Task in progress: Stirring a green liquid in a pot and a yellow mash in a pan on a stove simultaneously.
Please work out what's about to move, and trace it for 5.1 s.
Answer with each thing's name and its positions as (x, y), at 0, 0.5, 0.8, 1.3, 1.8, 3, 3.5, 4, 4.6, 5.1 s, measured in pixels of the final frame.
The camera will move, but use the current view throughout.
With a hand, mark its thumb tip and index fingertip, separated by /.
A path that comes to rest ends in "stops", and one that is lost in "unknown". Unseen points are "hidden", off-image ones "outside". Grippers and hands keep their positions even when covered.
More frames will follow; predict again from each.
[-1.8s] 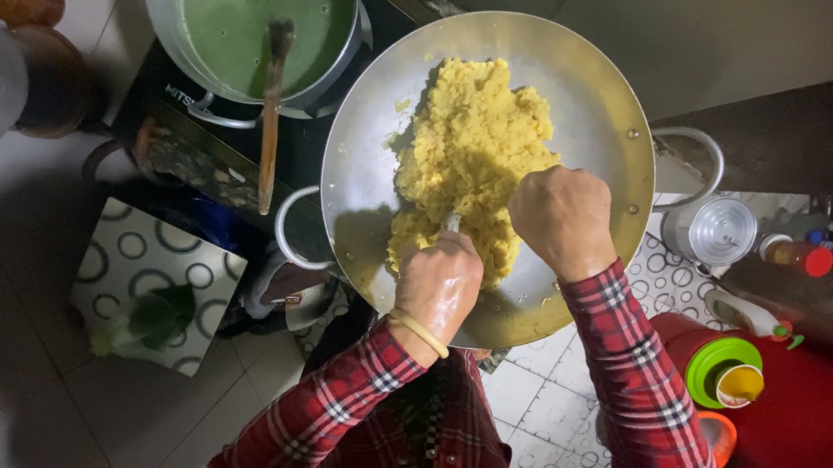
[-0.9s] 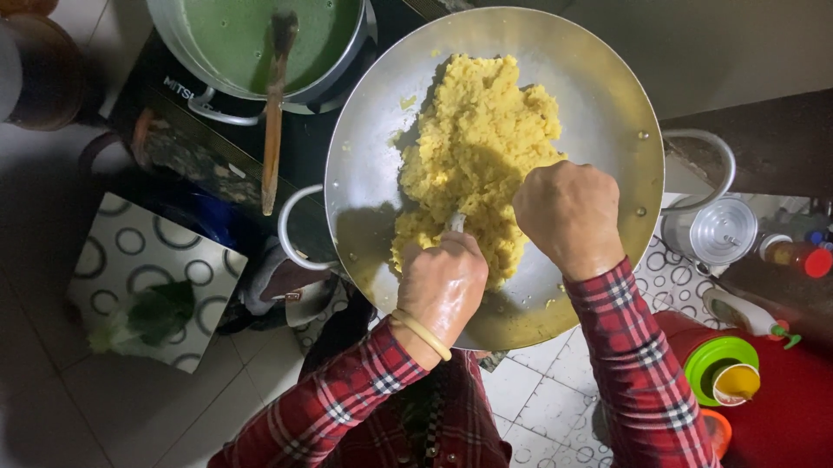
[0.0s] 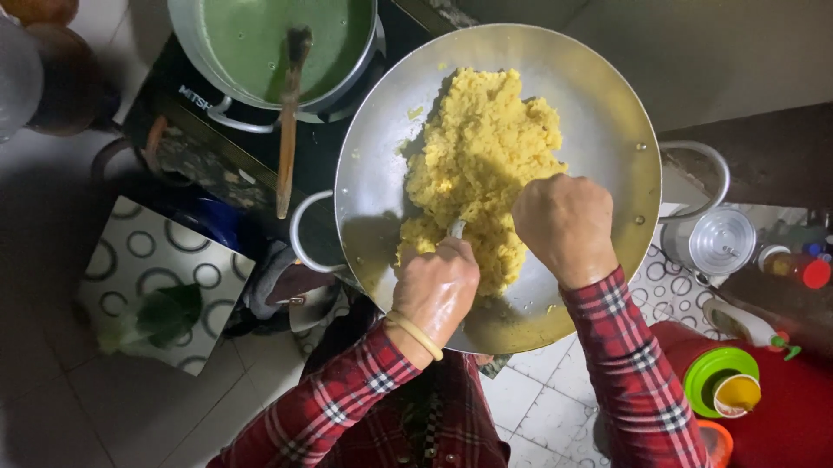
long wooden spoon: (289, 120) (289, 120) (289, 120) (289, 120) (289, 120) hidden hidden (316, 103) (316, 94) (304, 109)
metal spoon: (457, 230) (356, 264) (410, 193) (396, 266) (388, 278) stops
spatula with dark wooden handle: hidden (595, 279) (523, 198) (532, 262) (543, 262) (530, 277) (530, 277) (530, 277) hidden hidden
yellow mash: (482, 172) (479, 199) (475, 181) (474, 200) stops
left hand: (452, 267)/(447, 246) (333, 295)/(325, 301) (401, 224)/(402, 215) (375, 298)/(386, 288) (349, 322)/(346, 295) (252, 264)/(236, 244) (265, 270)/(240, 245) (236, 273)/(232, 251) (248, 273)/(240, 247) (252, 267)/(238, 243)
right hand: (539, 211)/(545, 215) (620, 296)/(643, 318) (537, 205)/(554, 226) (548, 282)/(561, 291) (563, 273)/(575, 242) unknown

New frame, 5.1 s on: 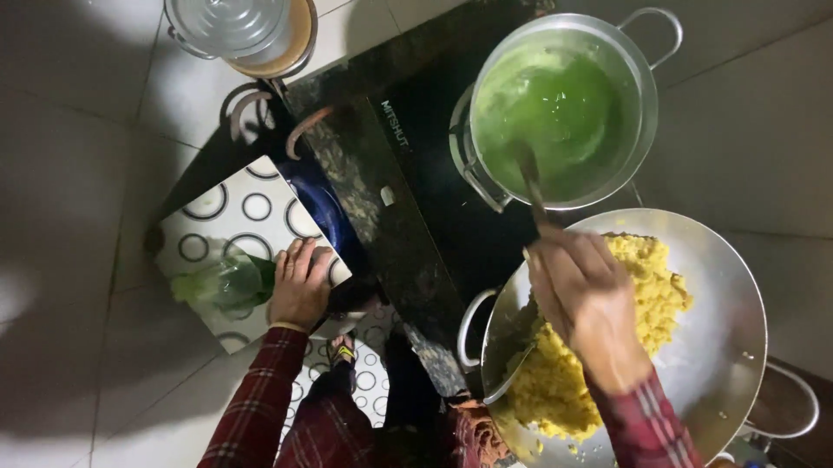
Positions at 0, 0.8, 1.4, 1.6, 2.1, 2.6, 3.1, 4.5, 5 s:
long wooden spoon: (540, 214) (570, 192) (534, 199) (555, 223) (544, 198) (577, 218) (543, 200) (547, 241) (549, 219)
left hand: (327, 273)/(330, 246) (324, 273)/(328, 247) (323, 272)/(329, 247) (323, 273)/(328, 248) (326, 253)/(318, 220) (316, 250)/(310, 217) (315, 250)/(310, 218) (315, 247)/(320, 220) (314, 248)/(319, 220)
right hand: (542, 252)/(541, 253) (554, 226)/(552, 227) (528, 238)/(525, 235) (543, 251)/(540, 256) (537, 231)/(533, 231) (555, 254)/(556, 259) (532, 238)/(531, 237) (525, 293)/(514, 310) (497, 256)/(493, 263)

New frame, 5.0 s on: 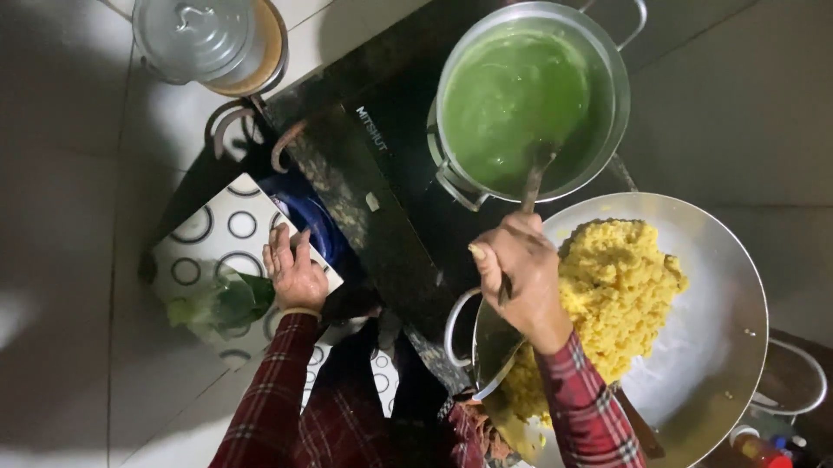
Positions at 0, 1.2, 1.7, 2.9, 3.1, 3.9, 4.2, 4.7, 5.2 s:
long wooden spoon: (526, 214) (521, 240) (512, 240) (512, 232) (512, 244) (505, 245) (517, 248) (515, 230) (525, 235)
right hand: (476, 256)/(475, 263) (468, 290)/(472, 301) (454, 292)/(462, 299) (449, 279)/(462, 290) (452, 295)/(464, 309) (465, 309)/(467, 320) (466, 304)/(469, 314) (467, 293)/(472, 303) (469, 287)/(474, 297)

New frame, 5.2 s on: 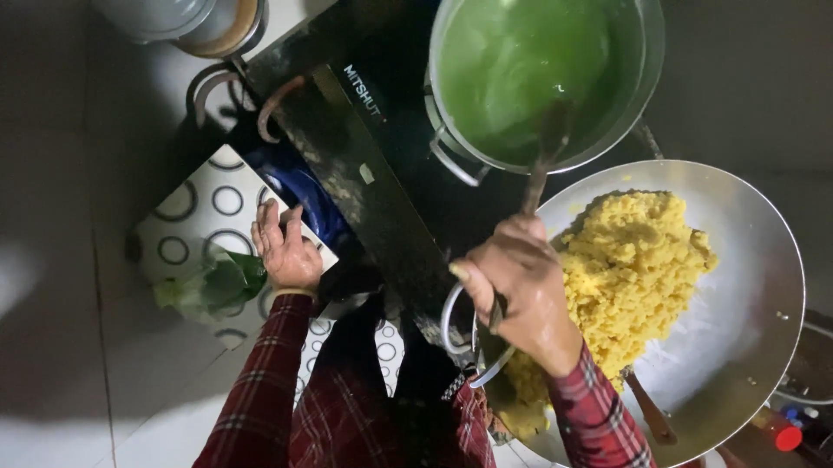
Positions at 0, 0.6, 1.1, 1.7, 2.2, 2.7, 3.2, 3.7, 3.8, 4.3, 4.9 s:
long wooden spoon: (528, 211) (511, 225) (517, 207) (514, 225) (526, 211) (528, 219) (507, 217) (530, 197) (532, 212) (480, 172) (457, 182)
spatula with dark wooden handle: (648, 406) (648, 406) (648, 406) (648, 406) (648, 406) (648, 406) (648, 406) (648, 406) (648, 406) (648, 406) (631, 383)
left hand: (297, 237)/(299, 207) (298, 239)/(301, 209) (297, 237)/(301, 208) (296, 238)/(301, 207) (296, 237)/(301, 207) (297, 237)/(301, 207) (297, 240)/(299, 206) (301, 237)/(301, 208) (300, 239)/(302, 207) (335, 242)/(329, 195) (460, 232)/(461, 205)
right hand: (463, 272)/(470, 281) (438, 287)/(455, 298) (437, 264)/(458, 278) (436, 283)/(456, 295) (449, 263)/(468, 279) (463, 278)/(472, 290) (463, 290)/(472, 301) (469, 257)/(471, 264) (460, 284)/(471, 276) (622, 423)/(665, 397) (648, 412)/(661, 395)

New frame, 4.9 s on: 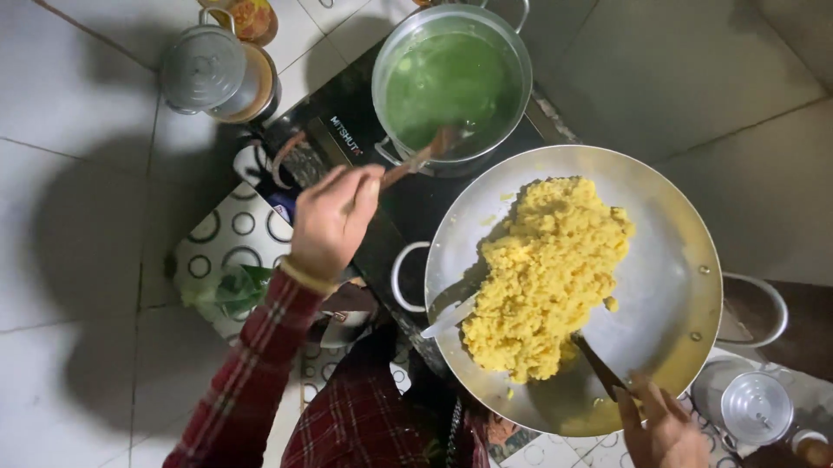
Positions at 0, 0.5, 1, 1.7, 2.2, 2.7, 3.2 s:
long wooden spoon: (397, 173) (391, 142) (401, 133) (373, 179) (376, 168) stops
spatula with dark wooden handle: (600, 367) (591, 363) (566, 302) (574, 329) (586, 345) (609, 394) (582, 379)
left hand: (377, 182)/(382, 170) (378, 153)/(385, 151) (385, 145)/(396, 146) (353, 195)/(339, 154) (418, 354)/(419, 321) (438, 355)/(434, 330) (453, 326)/(445, 316)
right hand: (619, 393)/(630, 376) (589, 387)/(611, 385) (565, 308)/(575, 332) (577, 323)/(589, 349) (592, 354)/(609, 385) (612, 420)/(633, 434) (583, 399)/(594, 412)

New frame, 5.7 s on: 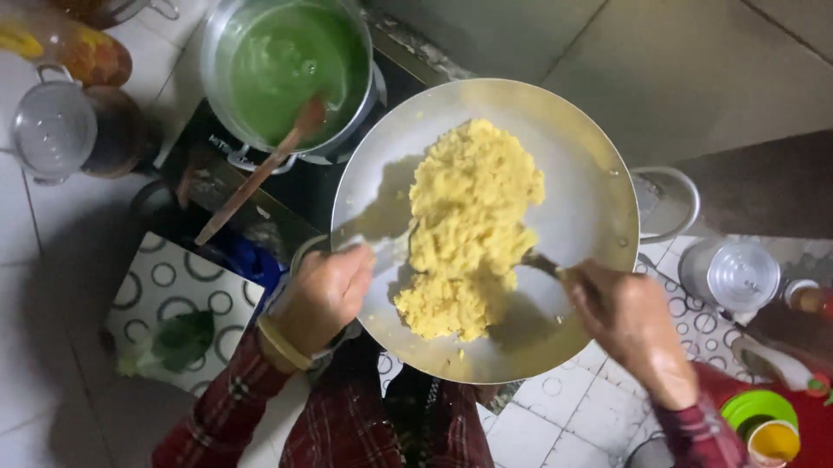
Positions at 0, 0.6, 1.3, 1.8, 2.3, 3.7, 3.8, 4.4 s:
metal spoon: (388, 251) (371, 286) (363, 293) (389, 280) (364, 240) (331, 289) (322, 292) (374, 227)
spatula with dark wooden handle: (544, 265) (531, 308) (574, 300) (539, 306) (593, 266) (584, 310) (601, 315) (583, 244)
left hand: (371, 265)/(366, 264) (343, 299)/(329, 327) (348, 299)/(345, 307) (360, 319)/(361, 335) (368, 270)/(361, 269) (318, 330)/(312, 322) (304, 332)/(294, 336) (358, 260)/(361, 254)
right hand: (572, 289)/(575, 291) (546, 311)/(538, 326) (608, 321)/(617, 324) (560, 329)/(587, 334) (586, 268)/(599, 283) (596, 334)/(625, 348) (612, 338)/(643, 355) (608, 264)/(611, 257)

